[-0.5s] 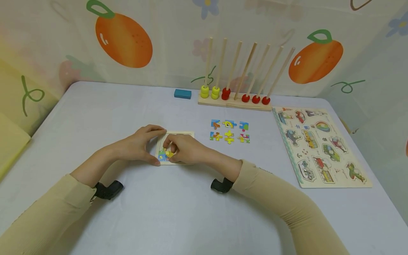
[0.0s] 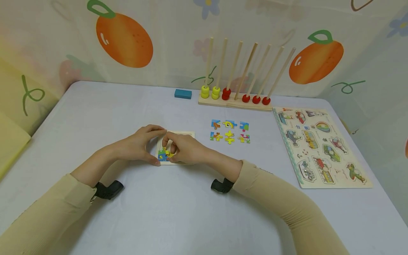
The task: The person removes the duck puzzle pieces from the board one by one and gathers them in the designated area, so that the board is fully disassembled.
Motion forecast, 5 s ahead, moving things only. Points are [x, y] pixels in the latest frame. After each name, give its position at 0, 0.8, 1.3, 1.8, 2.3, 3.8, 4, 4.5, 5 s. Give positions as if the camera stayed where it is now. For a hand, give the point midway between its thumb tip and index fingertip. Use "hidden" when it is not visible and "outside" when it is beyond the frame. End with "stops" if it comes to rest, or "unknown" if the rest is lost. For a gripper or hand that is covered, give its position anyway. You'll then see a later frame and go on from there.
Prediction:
blue corner puzzle piece with green plant: [163, 154] [163, 153] [172, 139] [196, 133] [211, 141] [214, 148] stops
right hand: [165, 154] [164, 146] [173, 133] [195, 127] [209, 136] [212, 145] [212, 145] [211, 144] [207, 139]

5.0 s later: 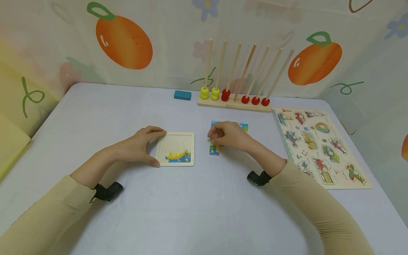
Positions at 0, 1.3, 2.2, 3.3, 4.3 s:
right hand: [206, 140] [178, 151] [173, 157] stops

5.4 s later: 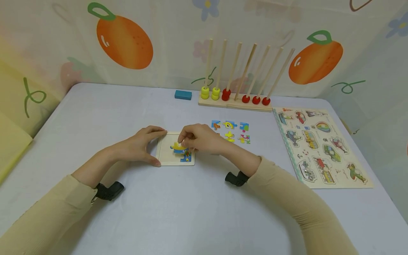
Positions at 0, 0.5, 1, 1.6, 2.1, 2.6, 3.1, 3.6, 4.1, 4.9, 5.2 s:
puzzle piece with yellow duck belly: [179, 148] [207, 137] [225, 140] [230, 150] stops
right hand: [178, 144] [207, 134] [225, 138] [229, 146] [229, 148] [229, 148] [228, 146] [219, 141] [203, 144] [186, 151] [184, 153]

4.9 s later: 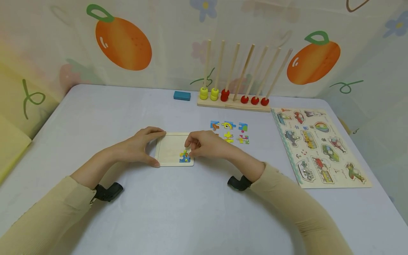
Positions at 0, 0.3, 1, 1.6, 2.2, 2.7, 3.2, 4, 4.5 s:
blue corner puzzle piece with yellow tail: [185, 157] [185, 157] [184, 157] [184, 157] [184, 155] [199, 141] [216, 138] [241, 148] [245, 151]
right hand: [185, 152] [183, 153] [183, 156] [182, 155] [181, 152] [195, 138] [214, 135] [237, 144] [241, 147]

